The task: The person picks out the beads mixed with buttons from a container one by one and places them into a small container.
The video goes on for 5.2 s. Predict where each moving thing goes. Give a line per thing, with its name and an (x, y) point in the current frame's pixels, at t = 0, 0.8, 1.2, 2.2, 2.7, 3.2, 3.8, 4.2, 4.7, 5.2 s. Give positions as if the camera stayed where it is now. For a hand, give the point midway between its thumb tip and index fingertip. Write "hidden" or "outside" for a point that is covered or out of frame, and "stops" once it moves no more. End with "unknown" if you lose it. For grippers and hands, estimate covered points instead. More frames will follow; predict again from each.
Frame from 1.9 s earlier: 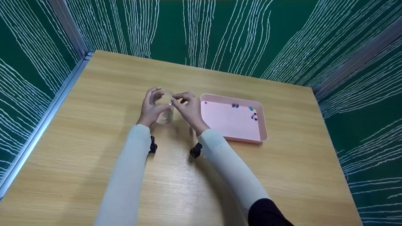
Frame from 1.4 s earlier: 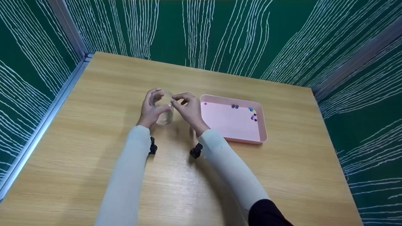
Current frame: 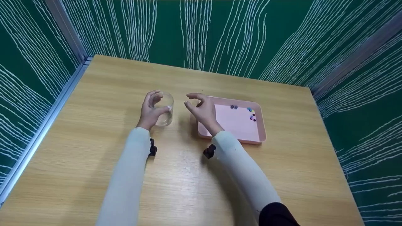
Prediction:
right hand: (194, 97) (206, 97) (214, 98) (233, 101) (242, 103) (244, 104) stops

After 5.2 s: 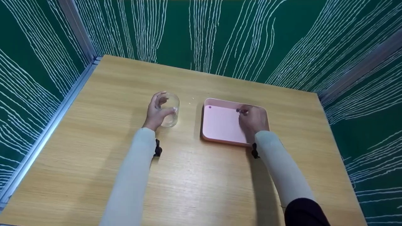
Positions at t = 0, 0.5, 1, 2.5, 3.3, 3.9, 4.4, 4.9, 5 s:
small dark gray bead: (241, 111) (241, 111) (242, 112) (237, 112) (233, 112) (230, 111) (227, 112) (225, 115) (224, 115)
right hand: (247, 110) (247, 111) (248, 112) (245, 111) (241, 111) (239, 111) (236, 112) (233, 115) (233, 115)

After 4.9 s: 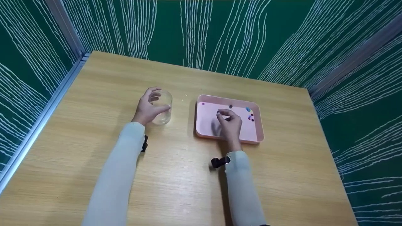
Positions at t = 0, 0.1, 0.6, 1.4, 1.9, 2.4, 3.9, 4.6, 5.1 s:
small dark gray bead: (219, 111) (218, 111) (213, 109) (201, 107) (193, 101) (190, 100) (171, 99) stops
right hand: (226, 111) (226, 111) (222, 109) (209, 105) (201, 100) (199, 99) (179, 97) stops

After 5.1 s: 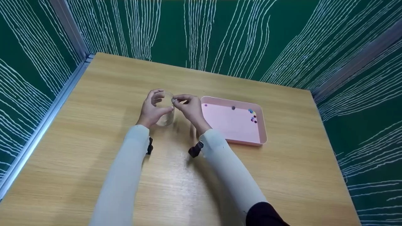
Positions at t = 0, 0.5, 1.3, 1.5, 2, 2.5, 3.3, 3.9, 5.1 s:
right hand: (181, 98) (182, 98) (187, 96) (190, 96) (199, 97) (209, 97) (226, 98) (239, 102) (240, 106)

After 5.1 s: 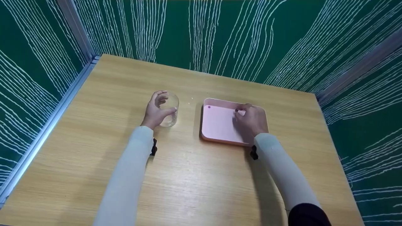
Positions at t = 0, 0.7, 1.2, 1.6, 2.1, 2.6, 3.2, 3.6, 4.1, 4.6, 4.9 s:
small dark gray bead: (237, 110) (237, 110) (236, 110) (237, 110) (237, 111) (238, 110) (235, 110) (234, 110) (231, 109) (228, 108) (226, 108)
right hand: (243, 109) (242, 109) (242, 108) (243, 108) (242, 109) (243, 109) (241, 109) (240, 109) (238, 107) (234, 108) (232, 107)

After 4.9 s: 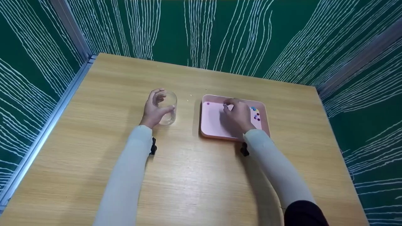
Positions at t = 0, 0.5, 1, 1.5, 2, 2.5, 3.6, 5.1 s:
small dark gray bead: (224, 104) (220, 102) (214, 98) (206, 96) (202, 96) (193, 95) (177, 101) (175, 100)
right hand: (231, 103) (227, 101) (221, 98) (214, 96) (210, 94) (200, 94) (184, 99) (182, 98)

